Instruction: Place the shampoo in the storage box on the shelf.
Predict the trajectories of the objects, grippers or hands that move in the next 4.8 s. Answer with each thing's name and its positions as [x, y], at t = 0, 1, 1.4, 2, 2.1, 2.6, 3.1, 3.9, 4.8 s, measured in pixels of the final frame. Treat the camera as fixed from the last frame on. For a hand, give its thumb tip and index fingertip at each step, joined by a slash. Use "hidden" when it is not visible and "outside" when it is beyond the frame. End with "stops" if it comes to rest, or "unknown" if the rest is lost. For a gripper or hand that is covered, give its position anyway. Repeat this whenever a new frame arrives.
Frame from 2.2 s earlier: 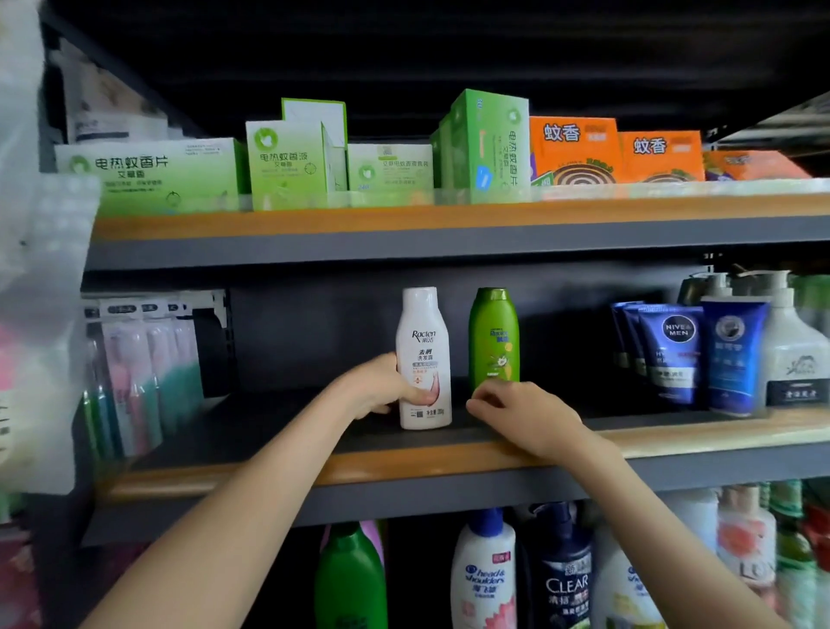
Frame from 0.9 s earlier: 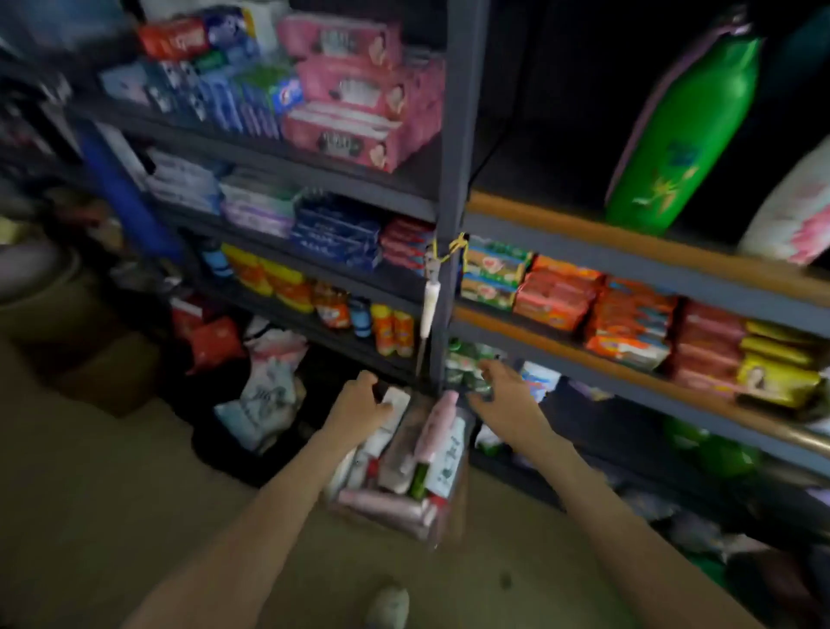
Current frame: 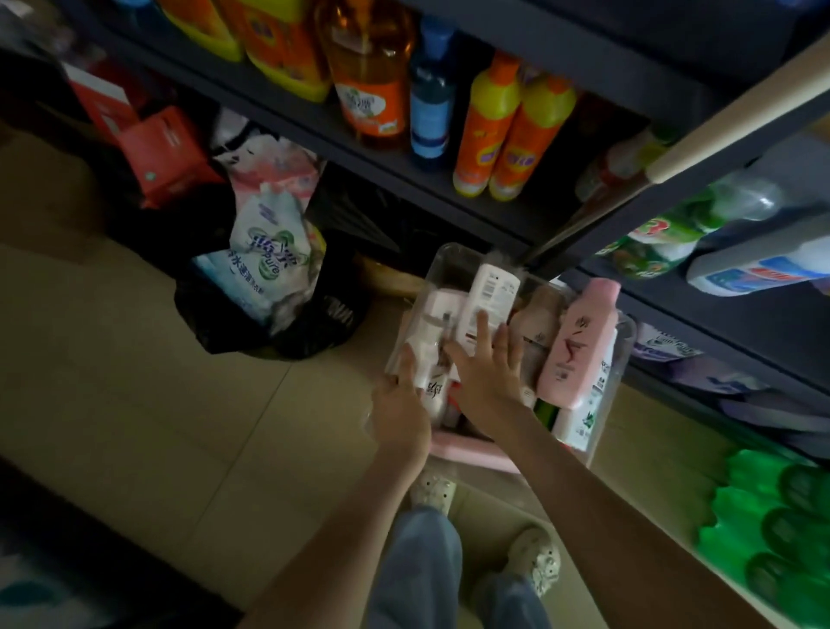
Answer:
white Rocien shampoo bottle with coconut label: [485, 311] [525, 339] [599, 387] hidden hidden hidden hidden hidden hidden
cream-white shampoo bottle with gold swirl: [425, 353] [450, 394] [483, 367] hidden hidden hidden hidden hidden hidden
left hand: [414, 382]/[401, 339] [457, 412]/[429, 368] [515, 389]/[465, 344] unknown
right hand: [461, 376]/[444, 329] [541, 379]/[551, 345] [652, 382]/[651, 360] unknown

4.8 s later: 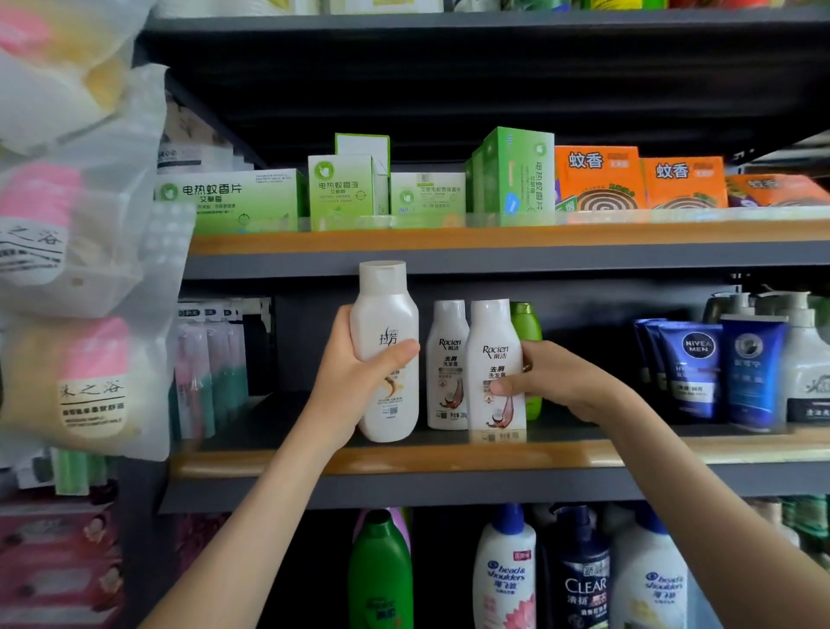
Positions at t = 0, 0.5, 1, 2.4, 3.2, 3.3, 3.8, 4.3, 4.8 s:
white Rocien shampoo bottle with coconut label: [495, 371] [449, 372] stops
cream-white shampoo bottle with gold swirl: [386, 351] [369, 352] [373, 355] [404, 359] stops
left hand: [411, 343]/[387, 314] [393, 345]/[368, 311] [385, 351]/[394, 321] [418, 352]/[410, 341] [395, 508]/[390, 479] outside/[365, 599] outside outside outside
right hand: [488, 392]/[481, 372] [440, 385]/[460, 361] [450, 385]/[468, 354] [459, 419]/[459, 393] [421, 519]/[419, 481] [381, 618]/[374, 573] outside outside outside

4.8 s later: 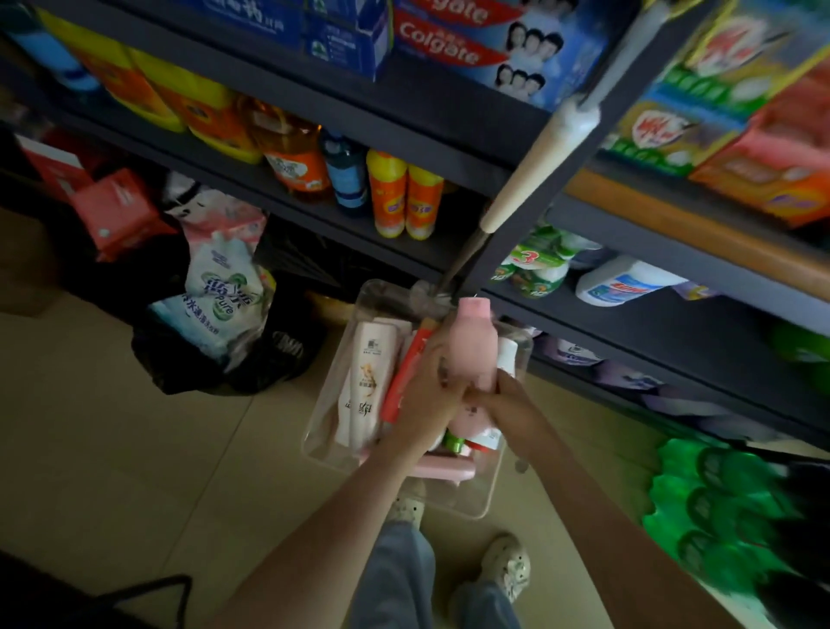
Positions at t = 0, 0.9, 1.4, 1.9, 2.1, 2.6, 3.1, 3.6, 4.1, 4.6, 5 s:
white Rocien shampoo bottle with green aloe label: [502, 376] [502, 376] [502, 376] [502, 376] [502, 376] [502, 376] [502, 376] [502, 376] [502, 376] [490, 391] [498, 380]

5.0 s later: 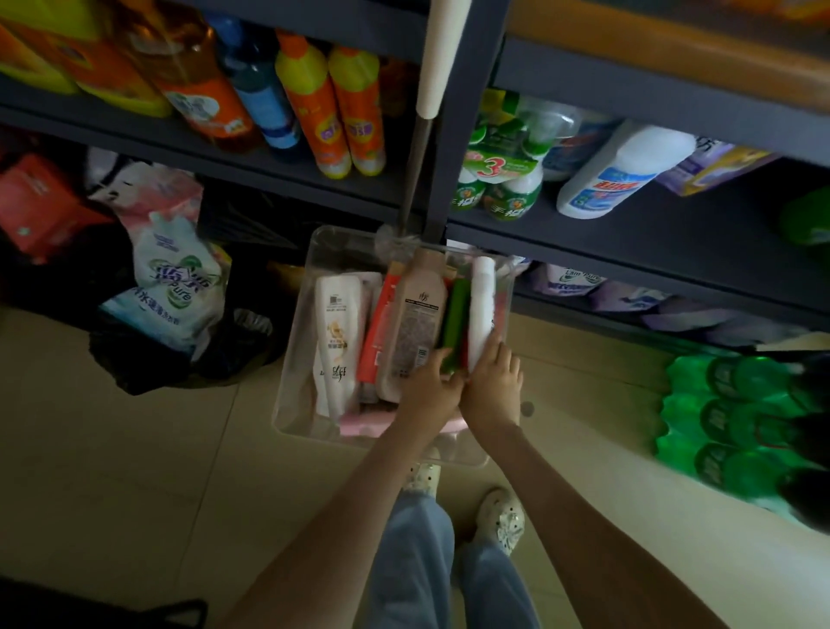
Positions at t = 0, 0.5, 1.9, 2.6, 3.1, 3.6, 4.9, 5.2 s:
white Rocien shampoo bottle with green aloe label: [481, 315] [499, 345] hidden hidden hidden hidden hidden hidden
left hand: [463, 369]/[455, 346] [530, 365]/[521, 364] unknown
right hand: [472, 364]/[500, 329] [493, 410]/[506, 362] unknown

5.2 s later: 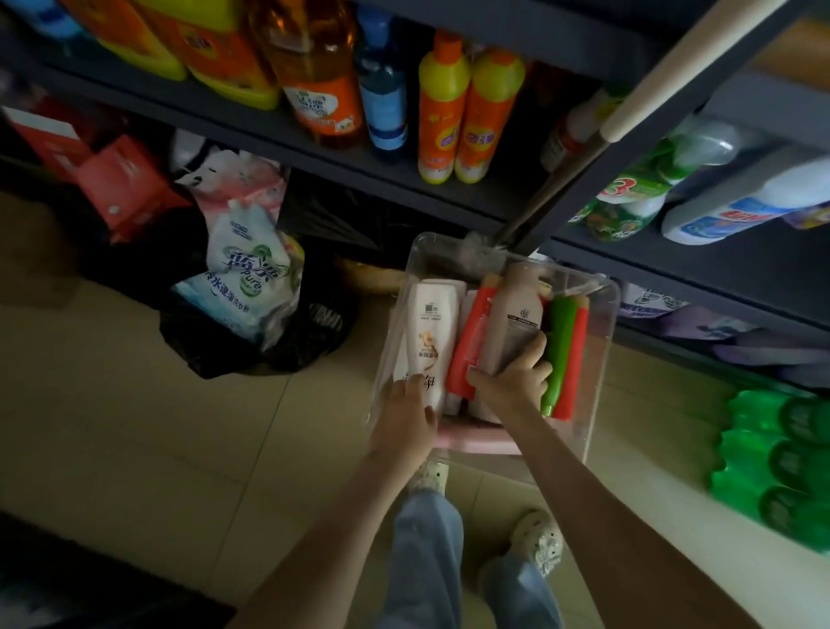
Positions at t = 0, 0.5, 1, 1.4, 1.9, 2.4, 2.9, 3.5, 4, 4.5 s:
tan shampoo bottle: [508, 340] [619, 392] hidden hidden hidden hidden hidden hidden hidden hidden
left hand: [429, 401]/[421, 375] [600, 369]/[601, 373] unknown
right hand: [469, 372]/[541, 332] [635, 472]/[563, 408] unknown

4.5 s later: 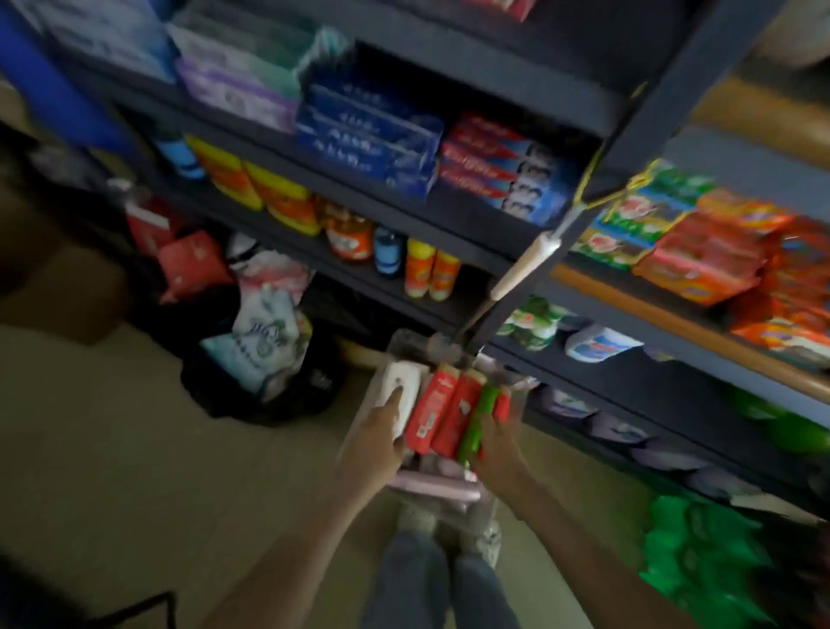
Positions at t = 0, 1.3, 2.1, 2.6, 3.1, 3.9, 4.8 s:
pink shampoo bottle: [434, 486] [712, 335] hidden hidden hidden hidden hidden
left hand: [402, 429]/[397, 381] [679, 352]/[687, 308] unknown
right hand: [471, 448]/[476, 420] [679, 353]/[685, 314] unknown

